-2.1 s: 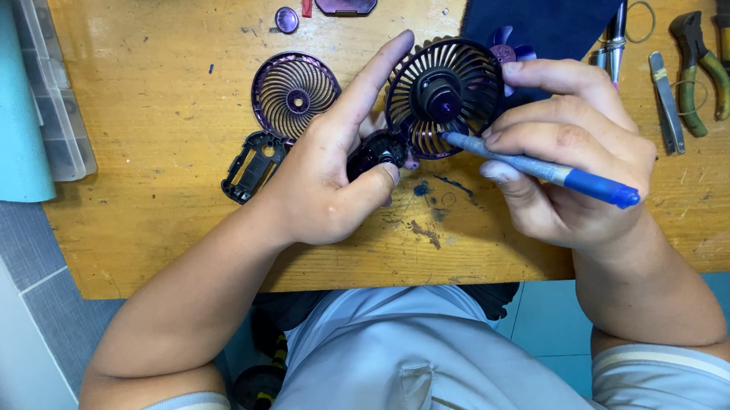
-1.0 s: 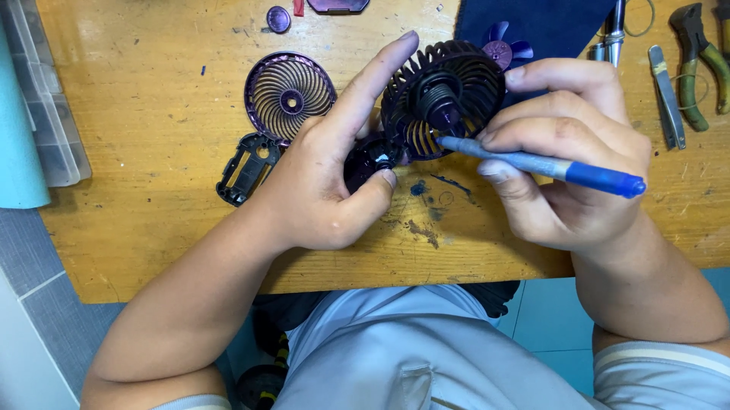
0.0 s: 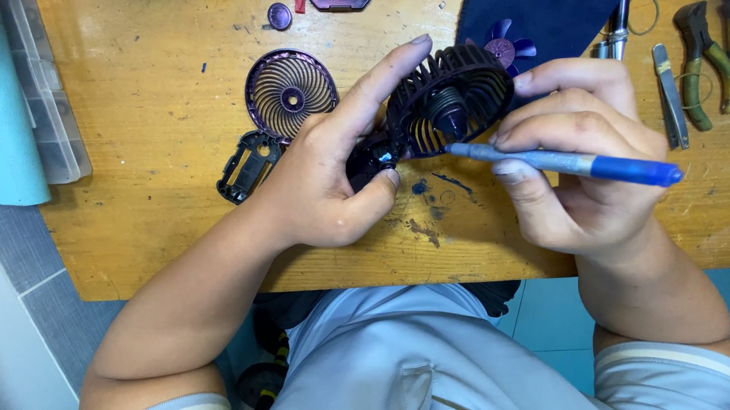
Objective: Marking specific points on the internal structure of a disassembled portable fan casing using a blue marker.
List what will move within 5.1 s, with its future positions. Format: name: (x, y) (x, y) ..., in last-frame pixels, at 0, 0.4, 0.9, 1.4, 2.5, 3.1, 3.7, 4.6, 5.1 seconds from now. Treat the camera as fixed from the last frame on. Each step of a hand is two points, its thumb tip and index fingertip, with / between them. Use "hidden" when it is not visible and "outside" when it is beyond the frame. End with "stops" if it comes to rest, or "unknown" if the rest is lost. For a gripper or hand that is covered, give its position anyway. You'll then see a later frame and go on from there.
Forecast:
dark purple fan casing with handle: (431, 112) (431, 110) (431, 109) (431, 109) (443, 96) (451, 95) (446, 103) (442, 99) (432, 85)
blue and grey marker: (563, 163) (552, 161) (537, 168) (521, 171) (673, 68) (669, 71) (709, 256) (592, 179) (568, 175)
left hand: (385, 171)/(413, 46) (391, 167)/(411, 40) (387, 169)/(412, 39) (390, 168)/(412, 37) (407, 159)/(411, 75) (386, 138)/(397, 77) (375, 153)/(381, 95) (384, 139)/(386, 94) (378, 116)/(382, 75)
right hand: (502, 163)/(505, 142) (498, 160)/(496, 141) (485, 167)/(485, 145) (474, 171)/(475, 144) (625, 86)/(658, 54) (575, 120)/(660, 77) (716, 288)/(707, 250) (525, 170)/(530, 141) (515, 162)/(518, 139)

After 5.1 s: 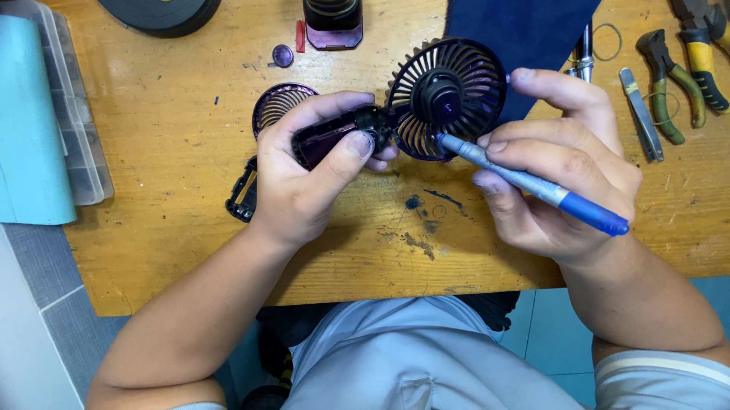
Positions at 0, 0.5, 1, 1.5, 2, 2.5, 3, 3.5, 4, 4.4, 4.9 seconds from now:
dark purple fan casing with handle: (413, 110) (409, 109) (407, 109) (406, 109) (405, 111) (405, 112) stops
blue and grey marker: (532, 184) (510, 187) (510, 185) (520, 177) (517, 179) (524, 179) (531, 177) stops
left hand: (366, 138)/(370, 103) (362, 135)/(371, 100) (362, 134)/(371, 100) (361, 135)/(369, 101) (359, 136)/(368, 102) (356, 135)/(367, 104) (356, 135)/(367, 104) (358, 134)/(368, 103) (351, 125)/(361, 97) (351, 125)/(362, 100) (357, 129)/(365, 98)
right hand: (485, 174)/(488, 155) (468, 175)/(473, 156) (466, 175)/(469, 155) (472, 167)/(479, 146) (470, 168)/(476, 149) (473, 168)/(481, 147) (479, 169)/(484, 150) (476, 168)/(481, 153) (478, 168)/(484, 144) (483, 170)/(488, 149) (480, 172)/(483, 151)

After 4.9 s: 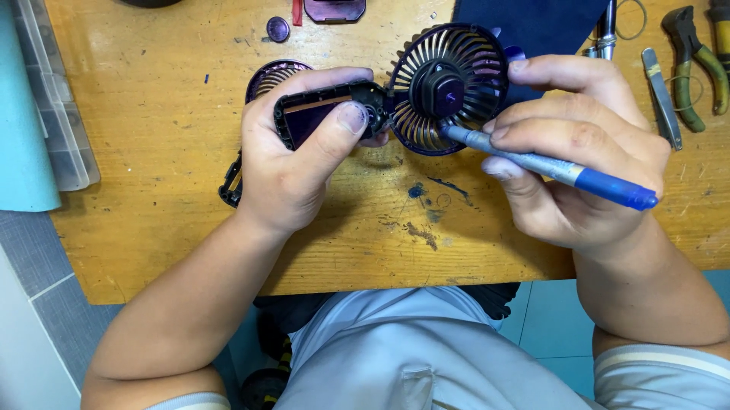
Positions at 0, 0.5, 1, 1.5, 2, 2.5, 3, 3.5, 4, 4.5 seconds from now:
dark purple fan casing with handle: (407, 98) (407, 97) (402, 96) (400, 98) (400, 97) (393, 90) (393, 91) (394, 94) stops
blue and grey marker: (549, 166) (557, 162) (540, 170) (543, 169) (540, 168) (529, 174) (528, 173) (537, 171) (534, 176) (530, 178)
left hand: (359, 112)/(368, 77) (355, 108)/(367, 78) (346, 99)/(362, 73) (344, 98)/(362, 73) (345, 97)/(361, 71) (346, 96)/(359, 55) (345, 99)/(356, 53) (346, 97)/(362, 57) (339, 94)/(358, 56) (342, 92)/(360, 54)
right hand: (493, 161)/(496, 137) (498, 158)/(504, 135) (484, 162)/(490, 136) (485, 164)/(491, 138) (486, 168)/(487, 143) (476, 168)/(482, 142) (474, 167)/(478, 143) (481, 169)/(485, 149) (479, 170)/(482, 145) (474, 172)/(478, 151)

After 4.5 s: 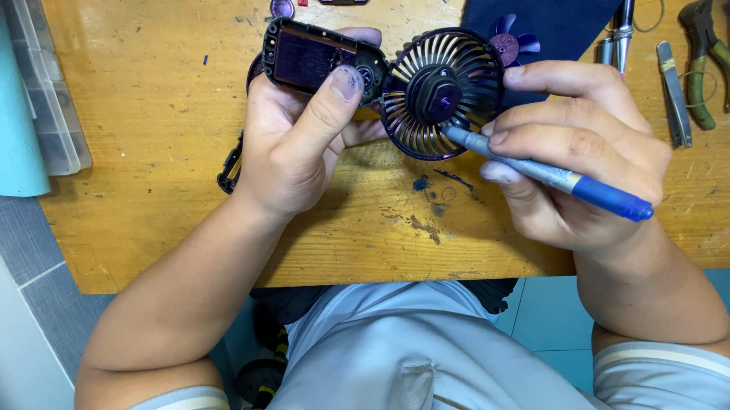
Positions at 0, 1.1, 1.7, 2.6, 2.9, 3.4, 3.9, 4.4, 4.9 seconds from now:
blue and grey marker: (547, 173) (553, 176) (559, 164) (534, 177) (520, 181) (522, 179) (533, 170) (533, 175) (518, 186)
left hand: (353, 78)/(372, 37) (347, 73)/(371, 36) (348, 67)/(376, 31) (382, 97)/(377, 19) (379, 97)/(374, 17) (384, 95)/(379, 14) (389, 102)/(390, 78) (386, 104)/(394, 52) (385, 100)/(395, 55)
right hand: (489, 166)/(492, 144) (492, 171)/(495, 149) (499, 164)/(502, 136) (480, 171)/(481, 152) (469, 176)/(471, 153) (470, 181)/(474, 158) (486, 172)/(487, 155) (480, 172)/(484, 149) (466, 178)/(471, 160)

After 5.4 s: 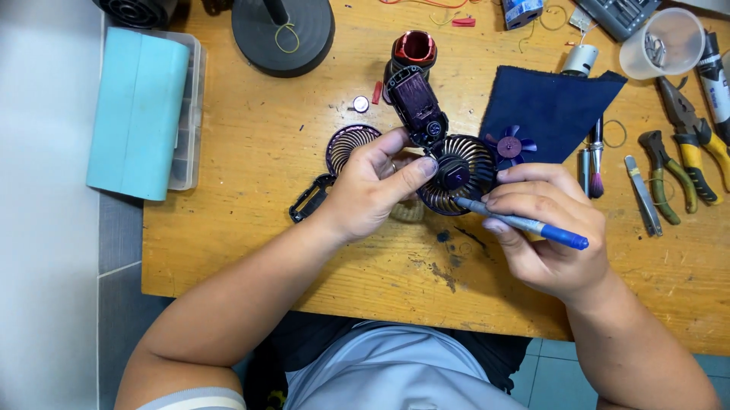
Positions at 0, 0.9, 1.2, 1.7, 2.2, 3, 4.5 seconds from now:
left hand: (432, 166)/(440, 145) (427, 163)/(439, 147) (427, 164)/(438, 152) (429, 166)/(441, 147) (425, 171)/(431, 140) (409, 147)/(429, 135) (410, 157)/(424, 146)

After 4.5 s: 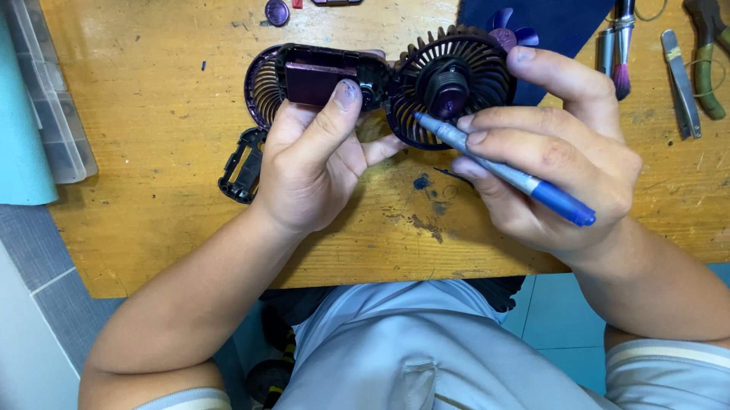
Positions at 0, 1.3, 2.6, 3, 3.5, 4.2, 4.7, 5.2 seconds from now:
blue and grey marker: (505, 169) (511, 171) (521, 174) (518, 177) (526, 176) (526, 173) (528, 174) (516, 172)
left hand: (352, 92)/(370, 71) (353, 93)/(371, 63) (351, 105)/(373, 67) (347, 106)/(372, 74) (347, 102)/(366, 68) (344, 101)/(374, 63) (345, 102)/(368, 66) (348, 105)/(374, 65)
right hand: (457, 157)/(469, 140) (465, 160)/(473, 144) (472, 167)/(480, 150) (469, 172)/(478, 152) (468, 173)/(484, 151) (471, 169)/(482, 145) (472, 171)/(484, 150) (468, 168)/(476, 145)

